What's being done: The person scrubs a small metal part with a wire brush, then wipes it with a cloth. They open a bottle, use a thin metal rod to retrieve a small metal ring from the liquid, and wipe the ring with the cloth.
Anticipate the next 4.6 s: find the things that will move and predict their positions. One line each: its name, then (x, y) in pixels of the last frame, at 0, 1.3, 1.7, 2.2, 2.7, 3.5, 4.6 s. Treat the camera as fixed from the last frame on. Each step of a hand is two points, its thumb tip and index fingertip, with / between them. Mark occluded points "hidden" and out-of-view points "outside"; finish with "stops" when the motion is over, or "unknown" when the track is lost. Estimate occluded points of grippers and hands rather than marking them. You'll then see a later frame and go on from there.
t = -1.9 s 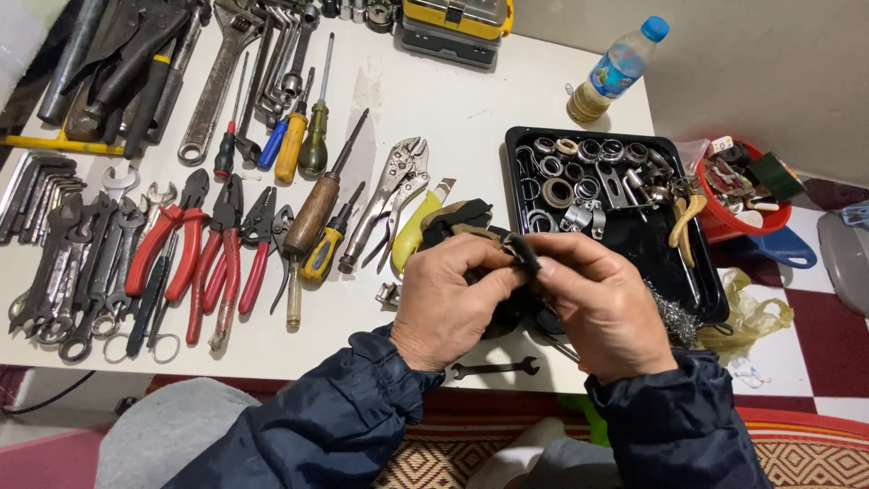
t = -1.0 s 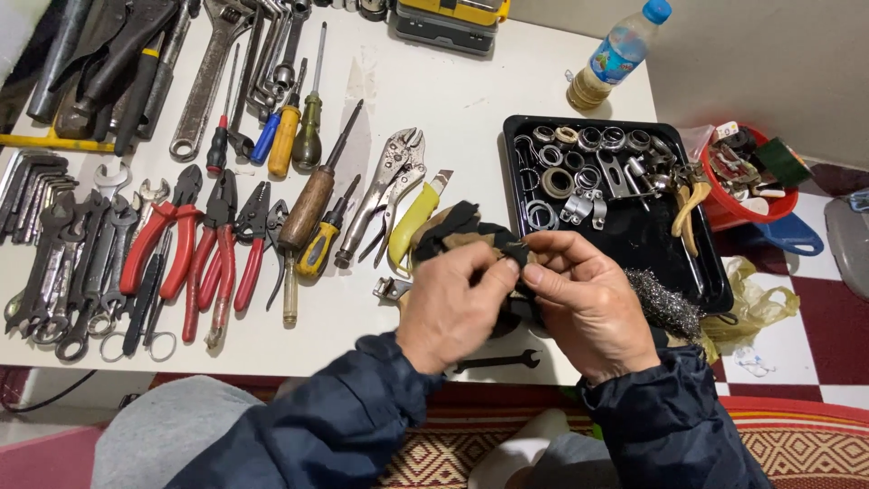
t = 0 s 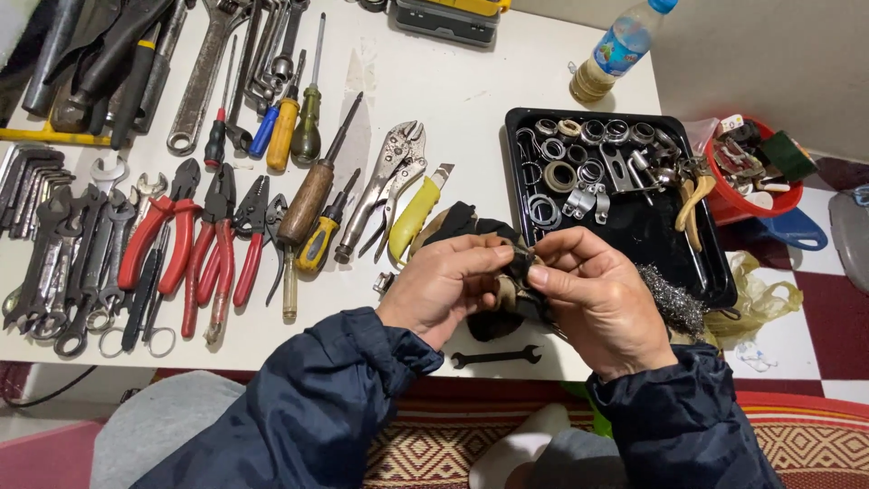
black and tan camouflage cloth: (502, 292) (503, 295) (505, 297) (511, 301) (511, 294) (518, 296) (520, 296)
small curved metal clamp: hidden hidden hidden (534, 260) (521, 261) hidden (515, 259)
left hand: (509, 250)/(507, 246) (512, 258)/(509, 250) (514, 261)/(510, 254) (523, 265)/(517, 245) (502, 248)/(499, 249) (519, 266)/(514, 263) (502, 256)/(507, 235)
right hand: (530, 274)/(538, 246) (534, 290)/(530, 265) (534, 292)/(528, 270) (551, 274)/(534, 257) (538, 289)/(535, 250) (534, 278)/(538, 255) (587, 274)/(589, 261)

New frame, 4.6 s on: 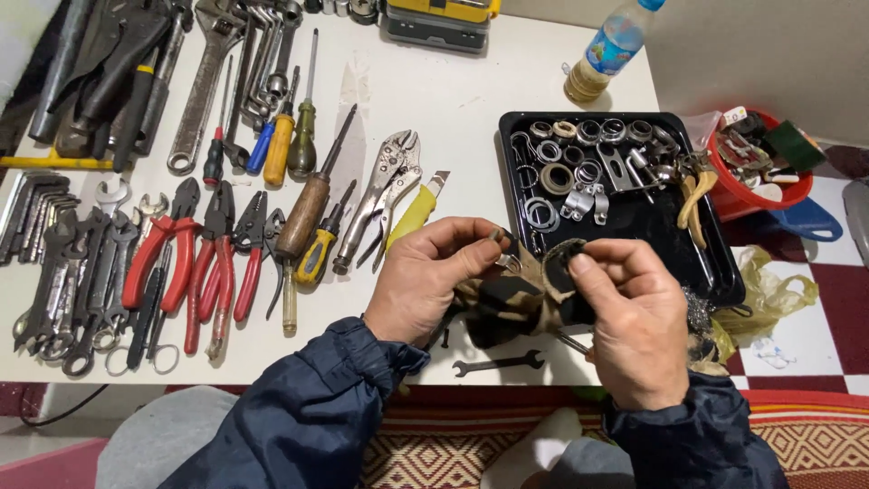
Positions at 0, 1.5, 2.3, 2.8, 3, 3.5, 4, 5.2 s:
black and tan camouflage cloth: (513, 292) (501, 298) (508, 295) (521, 316) (516, 303) (496, 309) (511, 298) (503, 309)
small curved metal clamp: (505, 255) (513, 255) (523, 254) (534, 268) (528, 251) (510, 254) (495, 257) (509, 275)
left hand: (491, 253)/(496, 232) (506, 265)/(513, 248) (504, 253)/(510, 238) (523, 274)/(529, 253) (513, 255)/(519, 239) (501, 254)/(508, 245) (488, 240)/(496, 225) (508, 269)/(513, 258)
right hand: (579, 268)/(581, 254) (527, 288)/(516, 274) (549, 275)/(544, 253) (535, 292)/(524, 285) (557, 270)/(543, 259) (529, 289)/(512, 272) (577, 266)/(563, 247) (537, 282)/(536, 268)

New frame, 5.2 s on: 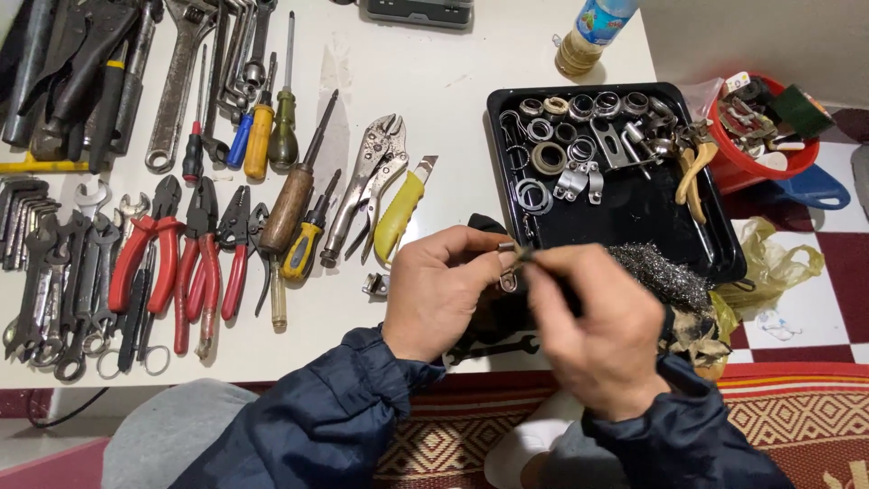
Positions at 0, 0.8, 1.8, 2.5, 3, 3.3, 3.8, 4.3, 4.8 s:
black and tan camouflage cloth: (500, 306) (530, 297) (524, 297) (526, 316) (521, 310) (520, 311) (525, 308) (516, 312) (526, 311)
left hand: (506, 262)/(511, 250) (535, 281)/(523, 263) (504, 262)/(514, 255) (517, 280)/(515, 265) (501, 266)/(502, 262) (504, 259)/(503, 257) (512, 270)/(514, 268) (489, 252)/(482, 257) (504, 265)/(505, 269)
right hand: (536, 276)/(535, 260) (569, 260)/(561, 238) (538, 295)/(539, 255) (528, 285)/(527, 274) (536, 286)/(522, 274) (536, 291)/(518, 279) (552, 293)/(529, 276) (522, 296)/(507, 277) (548, 304)/(522, 287)

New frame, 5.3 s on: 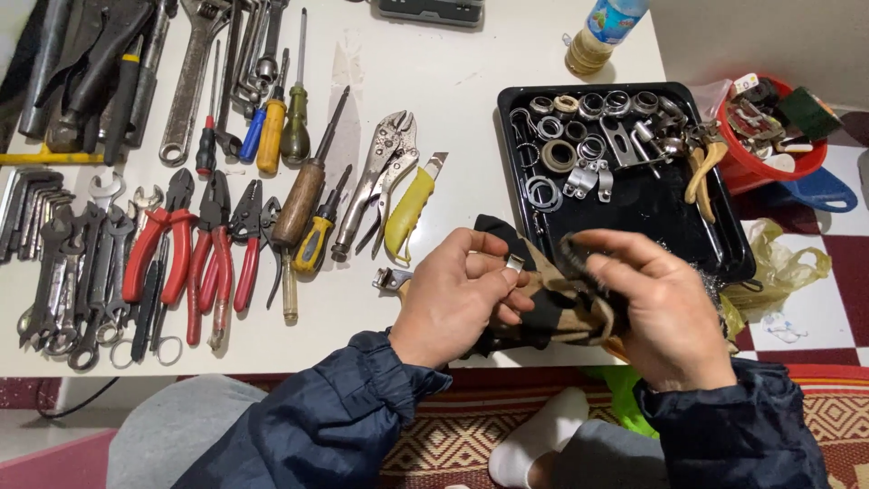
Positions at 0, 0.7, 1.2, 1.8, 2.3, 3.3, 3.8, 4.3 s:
black and tan camouflage cloth: (546, 299) (530, 315) (532, 312) (539, 307) (529, 312) (508, 314) (503, 292) (467, 252)
small curved metal clamp: (513, 266) (527, 278) (539, 283) hidden hidden (501, 234) (457, 197) (477, 206)
left hand: (508, 274)/(502, 255) (513, 290)/(514, 268) (524, 297)/(534, 278) (526, 284)/(530, 272) (523, 287)/(530, 274) (504, 253)/(496, 238) (463, 221)/(459, 208) (480, 231)/(474, 214)
right hand: (598, 265)/(579, 240) (547, 288)/(527, 286) (559, 287)/(542, 285) (567, 275)/(552, 269) (544, 285)/(529, 281) (540, 282)/(520, 269) (507, 362)/(505, 304) (498, 309)/(488, 272)

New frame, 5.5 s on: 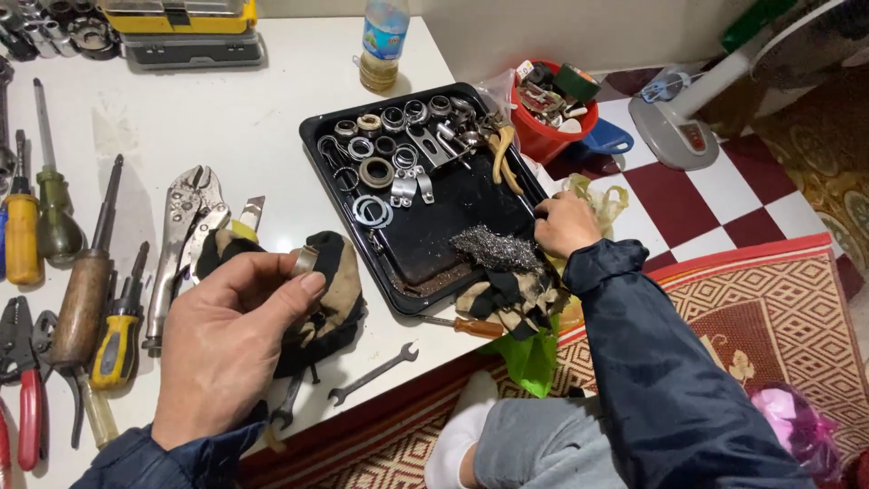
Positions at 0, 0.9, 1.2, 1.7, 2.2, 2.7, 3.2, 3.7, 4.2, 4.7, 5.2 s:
small curved metal clamp: (304, 262) (319, 271) (315, 271) (313, 280) (268, 269) (250, 267) (275, 276) (309, 296) (296, 267) (339, 304) (370, 331)
thin metal rod: (524, 198) (537, 204) (546, 196) (521, 187) (380, 270) (336, 293) (310, 340) (484, 47) outside outside outside
left hand: (313, 285)/(309, 274) (323, 297)/(329, 286) (320, 298)/(326, 282) (321, 302)/(324, 300) (279, 285)/(294, 283) (271, 279)/(274, 279) (284, 287)/(292, 285) (311, 302)/(336, 310) (298, 275)/(328, 306) unknown
right hand: (545, 222)/(539, 215) (567, 236)/(577, 237) (592, 229)/(612, 224) (590, 243)/(583, 238) (473, 313)/(467, 323) (430, 364)/(417, 341) (353, 389)/(310, 350) (479, 61)/(456, 52) outside outside (399, 1)/outside

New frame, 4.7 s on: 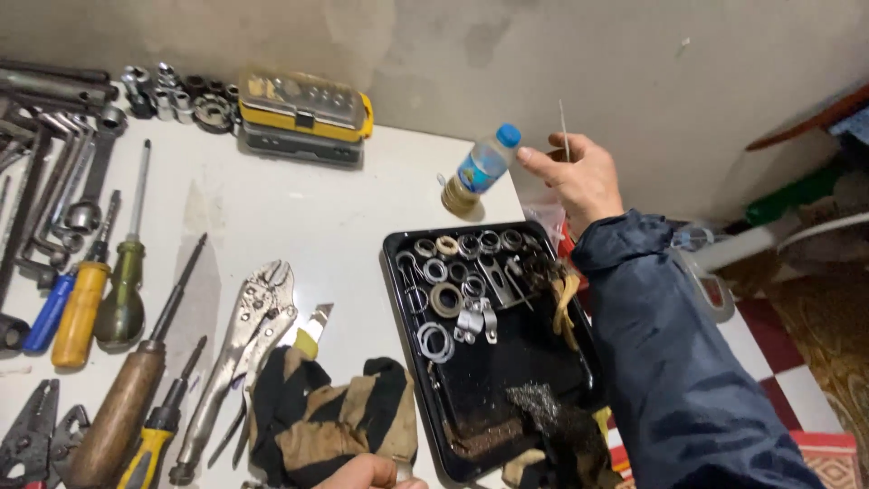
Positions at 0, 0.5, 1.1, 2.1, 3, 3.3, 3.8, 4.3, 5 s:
small curved metal clamp: (397, 443) (411, 468) hidden hidden hidden hidden hidden hidden hidden
thin metal rod: (566, 147) (523, 136) (485, 182) (381, 275) (371, 273) (364, 292) (396, 376) (423, 448) (534, 282)
plastic bottle with blue label: (479, 171) (461, 184) (164, 409) (265, 462) (247, 450) (209, 484) (291, 421) (310, 488) outside
blue bottle cap: (508, 136) (492, 149) (288, 307) (297, 416) (331, 342) (315, 367) (374, 437) (360, 460) (357, 471)
right hand: (521, 152)/(551, 139) (499, 153)/(517, 142) (446, 211)/(460, 200) (365, 304)/(380, 292) (379, 296)/(387, 279) (391, 303)/(353, 283) (397, 395)/(396, 361) (382, 438)/(384, 400) (508, 271)/(498, 251)

